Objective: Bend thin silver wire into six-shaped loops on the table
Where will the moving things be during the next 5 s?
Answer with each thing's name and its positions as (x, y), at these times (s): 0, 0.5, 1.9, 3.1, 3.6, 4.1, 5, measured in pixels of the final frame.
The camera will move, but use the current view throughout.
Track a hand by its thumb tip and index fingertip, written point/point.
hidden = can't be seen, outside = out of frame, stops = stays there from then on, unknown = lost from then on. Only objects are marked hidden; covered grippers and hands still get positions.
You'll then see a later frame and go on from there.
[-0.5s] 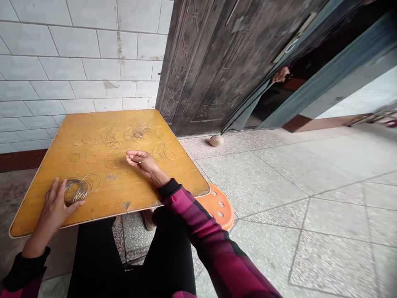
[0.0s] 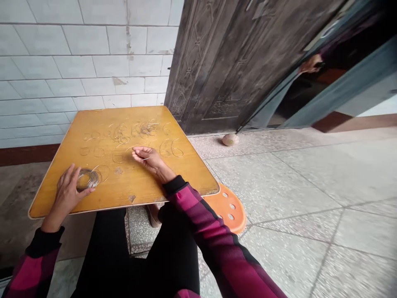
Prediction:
thin silver wire strand: (143, 160) (140, 158) (125, 154) (108, 150) (122, 151) (109, 153) (118, 146)
left hand: (91, 186)/(79, 167) (96, 179)/(84, 161) (119, 147)/(119, 150) (91, 135)/(90, 136) (122, 151)/(123, 152) (94, 136)/(90, 139) (120, 148)/(120, 148)
right hand: (134, 151)/(134, 149) (132, 154)/(131, 152) (131, 154)/(128, 153) (131, 159)/(125, 156) (133, 154)/(128, 150) (133, 155)/(128, 152) (135, 149)/(132, 147)

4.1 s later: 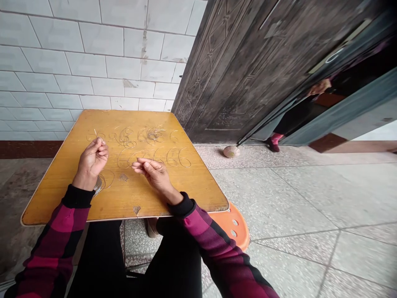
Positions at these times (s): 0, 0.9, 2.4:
thin silver wire strand: (118, 159) (128, 153) (129, 143)
left hand: (103, 139)/(98, 142) (130, 155)/(129, 154) (130, 153)/(133, 155)
right hand: (145, 164)/(138, 160) (146, 157)/(142, 154) (140, 155)/(131, 148)

